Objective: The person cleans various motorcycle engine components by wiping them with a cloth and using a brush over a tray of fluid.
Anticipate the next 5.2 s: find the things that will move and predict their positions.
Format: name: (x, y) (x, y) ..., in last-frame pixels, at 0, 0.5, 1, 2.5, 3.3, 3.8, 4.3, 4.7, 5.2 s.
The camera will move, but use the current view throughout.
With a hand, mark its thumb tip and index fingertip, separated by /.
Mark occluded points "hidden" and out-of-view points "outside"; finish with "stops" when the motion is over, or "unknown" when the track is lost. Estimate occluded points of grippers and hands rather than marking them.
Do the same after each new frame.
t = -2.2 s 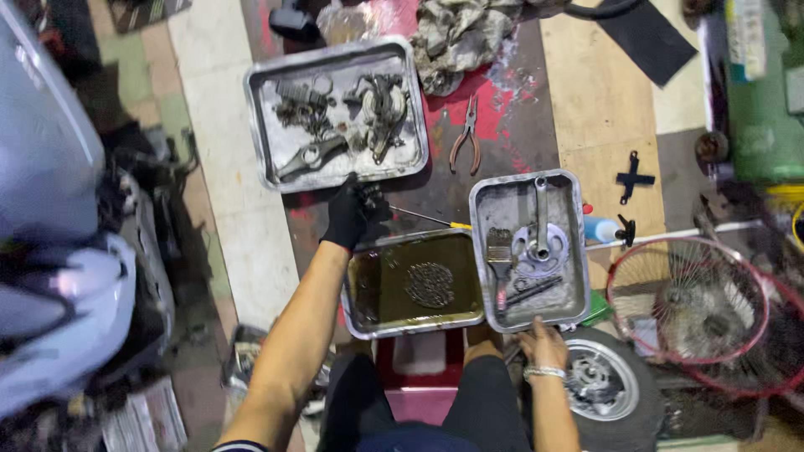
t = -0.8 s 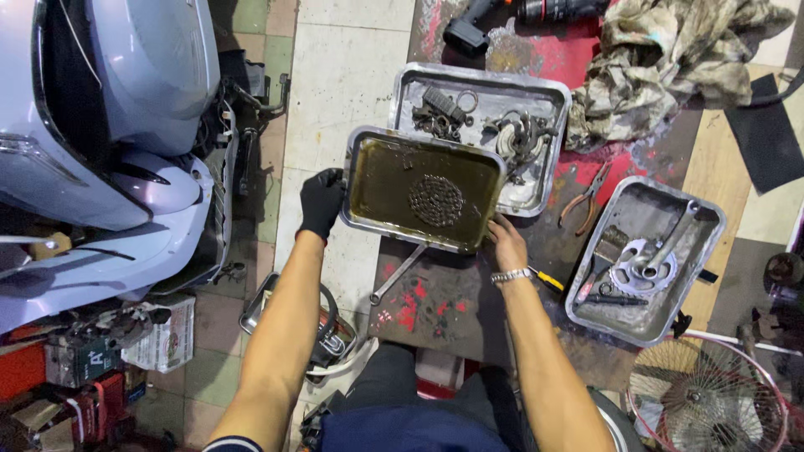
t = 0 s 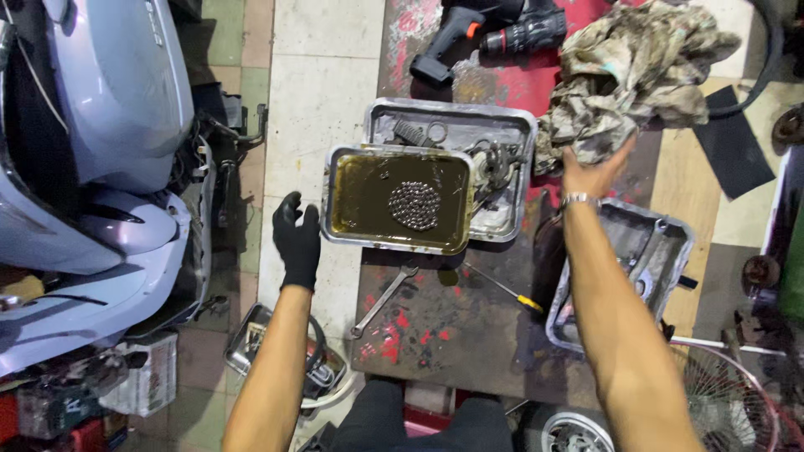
coiled metal chain: (413, 206) (413, 206) (413, 206) (413, 206) (413, 206) (413, 206) (428, 197) (415, 197) (419, 292)
stained beige rag: (628, 78) (632, 192) (466, 330) (361, 376) (461, 321) (460, 327) (456, 319) stops
silver combination wrench: (383, 301) hidden hidden (435, 299) hidden hidden hidden hidden hidden
left hand: (314, 207)/(298, 194) (424, 282)/(431, 257) (400, 315)/(408, 316) (313, 384)/(316, 375) (403, 339)/(391, 316) (413, 275)/(411, 258) (423, 203)/(434, 170) (415, 222)/(413, 173) (420, 327)/(421, 271)
right hand: (565, 155)/(632, 141) (640, 292)/(631, 284) (515, 402)/(514, 390) (469, 294)/(471, 292) (484, 377)/(493, 343) (457, 375)/(469, 340) (464, 373)/(480, 343) (467, 372)/(483, 343) (472, 375)/(487, 342)

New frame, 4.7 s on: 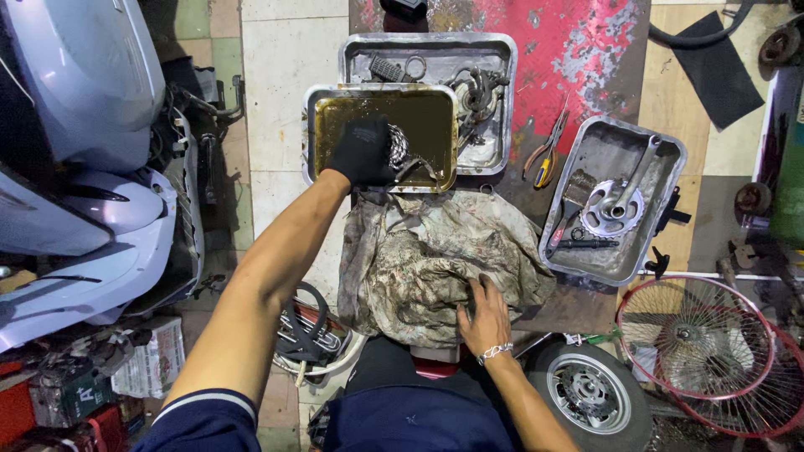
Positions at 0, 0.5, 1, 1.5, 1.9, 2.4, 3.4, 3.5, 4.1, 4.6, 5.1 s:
coiled metal chain: (392, 146) (403, 229) (431, 269) (440, 269) (451, 307) (431, 275) (431, 275) (431, 275) (431, 275) (431, 275) (425, 279)
stained beige rag: (443, 264) (443, 264) (443, 264) (443, 264) (452, 271) (452, 272) (445, 355) stops
metal air blow gun with orange hose: hidden hidden hidden hidden hidden hidden (628, 352) (628, 352) outside outside (473, 395)
left hand: (394, 168)/(386, 119) (406, 259)/(400, 202) (398, 275)/(395, 259) (441, 280)/(429, 269) (427, 311)/(426, 299) (397, 288)/(396, 283) (489, 424)/(486, 422) (489, 439)/(488, 432) outside (402, 355)/(395, 331) (419, 273)/(416, 263)
right hand: (461, 307)/(474, 278) (469, 312)/(480, 279) (483, 328)/(495, 296) (478, 327)/(492, 294) (482, 327)/(493, 294) (487, 323)/(500, 295) (531, 325)/(519, 327) (572, 314)/(559, 308) (661, 379)/(653, 371) outside (460, 351)/(475, 331)

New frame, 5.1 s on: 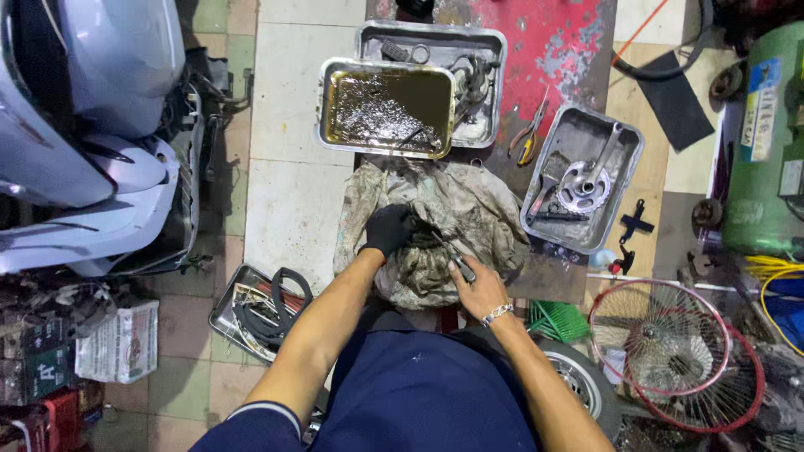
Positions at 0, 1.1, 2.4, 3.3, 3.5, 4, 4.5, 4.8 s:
metal air blow gun with orange hose: (457, 261) (414, 250) (446, 240) (466, 256) (456, 255) (449, 248) (445, 241) (451, 241)
left hand: (413, 222)/(409, 215) (383, 231)/(388, 221) (394, 240)/(398, 216) (393, 239)/(398, 222) stops
right hand: (451, 266)/(464, 256) (411, 255)/(425, 245) (439, 242)/(455, 233) (457, 255)/(474, 247) (447, 256)/(461, 247) (442, 248)/(458, 240) (438, 242)/(453, 234) (446, 243)/(461, 236)

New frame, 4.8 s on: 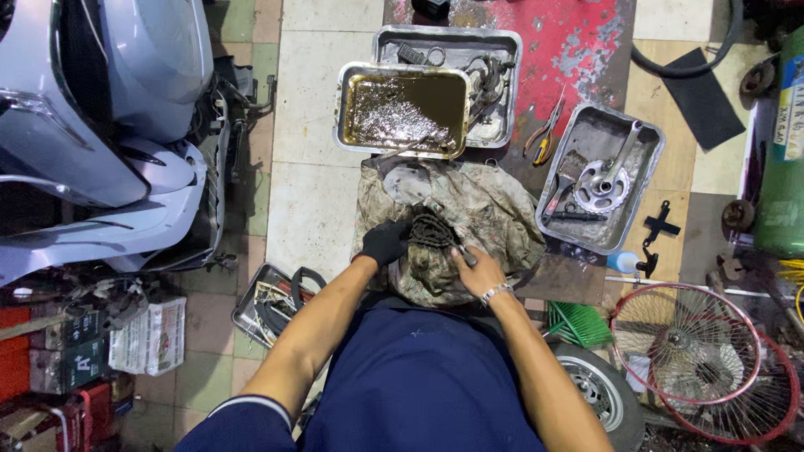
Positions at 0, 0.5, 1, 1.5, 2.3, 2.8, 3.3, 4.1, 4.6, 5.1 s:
metal air blow gun with orange hose: (464, 252) (499, 276) (510, 275) (488, 270) (452, 247) (443, 247) (448, 257) (461, 251) (461, 263) (452, 260)
left hand: (406, 241)/(410, 226) (446, 239)/(439, 222) (422, 218)/(424, 224) (414, 229)/(416, 230) (412, 226)/(416, 217) (412, 229)/(419, 226) (410, 228)/(416, 223) (426, 222)/(422, 220) (406, 213)/(419, 213) (411, 228)/(420, 214)
right hand: (456, 253)/(470, 247) (488, 271)/(503, 267) (500, 271)/(510, 264) (478, 266)/(485, 262) (440, 242)/(456, 243) (432, 244)/(447, 243) (435, 256)/(453, 254) (449, 247)/(464, 249) (449, 260)/(463, 260) (439, 257)/(457, 253)

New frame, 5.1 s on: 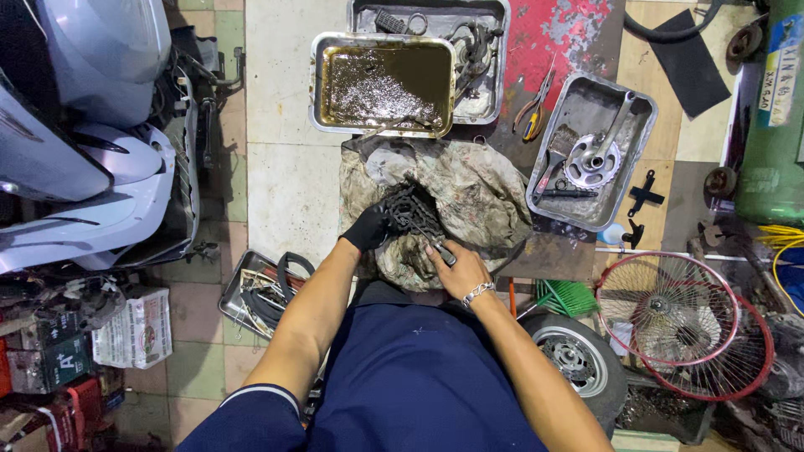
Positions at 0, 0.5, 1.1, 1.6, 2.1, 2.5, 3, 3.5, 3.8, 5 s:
coiled metal chain: (407, 210) (409, 212) (410, 212) (408, 215) (410, 221) (427, 214) (411, 215) stops
metal air blow gun with orange hose: (441, 251) (448, 248) (450, 247) (454, 246) (458, 249) (460, 254) (468, 261) (446, 251) stops
left hand: (397, 217)/(406, 202) (405, 215)/(406, 204) (397, 213)/(400, 213) (401, 215)/(408, 206) (394, 221)/(392, 208) (424, 210)/(424, 204) (396, 204)/(401, 195) (382, 216)/(384, 213) (384, 216)/(385, 212) (394, 226)/(392, 214)
right hand: (427, 250)/(445, 243) (434, 245)/(450, 242) (436, 243)/(451, 241) (440, 242)/(455, 240) (445, 245)/(461, 242) (448, 251)/(461, 248) (454, 258)/(467, 253) (433, 249)/(450, 244) (428, 248)/(444, 247) (435, 251)/(453, 245)

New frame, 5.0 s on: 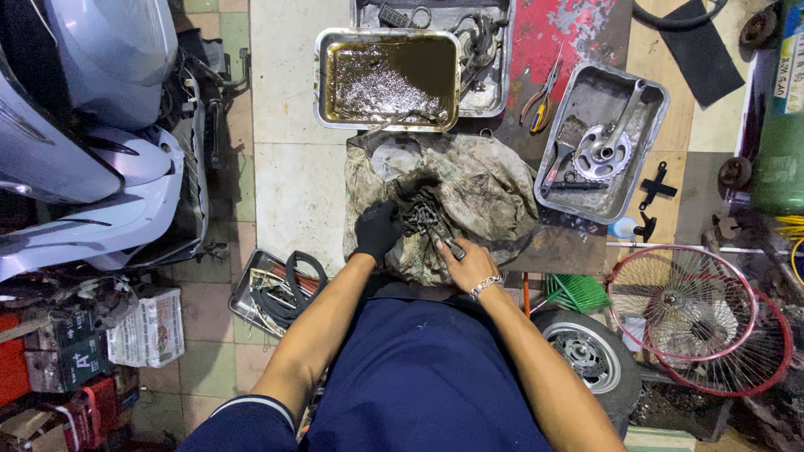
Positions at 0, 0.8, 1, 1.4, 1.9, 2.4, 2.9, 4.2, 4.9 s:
coiled metal chain: (420, 210) (413, 214) (415, 212) (417, 211) (415, 213) (417, 210) (416, 204) (415, 193) (430, 188)
metal air blow gun with orange hose: (451, 246) (458, 248) (450, 252) (444, 258) (453, 255) (442, 252) (449, 242) (483, 250) (469, 240)
left hand: (398, 221)/(395, 209) (405, 239)/(399, 229) (404, 240)/(400, 235) (406, 237)/(401, 234) (404, 230)/(400, 228) (404, 226)/(399, 220) (418, 237)/(415, 212) (389, 211)/(385, 203) (439, 195)/(431, 193)
right hand: (439, 244)/(457, 239) (444, 245)/(459, 241) (437, 251)/(453, 242) (430, 256)/(447, 249) (438, 254)/(456, 248) (428, 250)/(446, 249) (434, 240)/(451, 236) (469, 243)/(482, 241) (458, 249)/(474, 225)

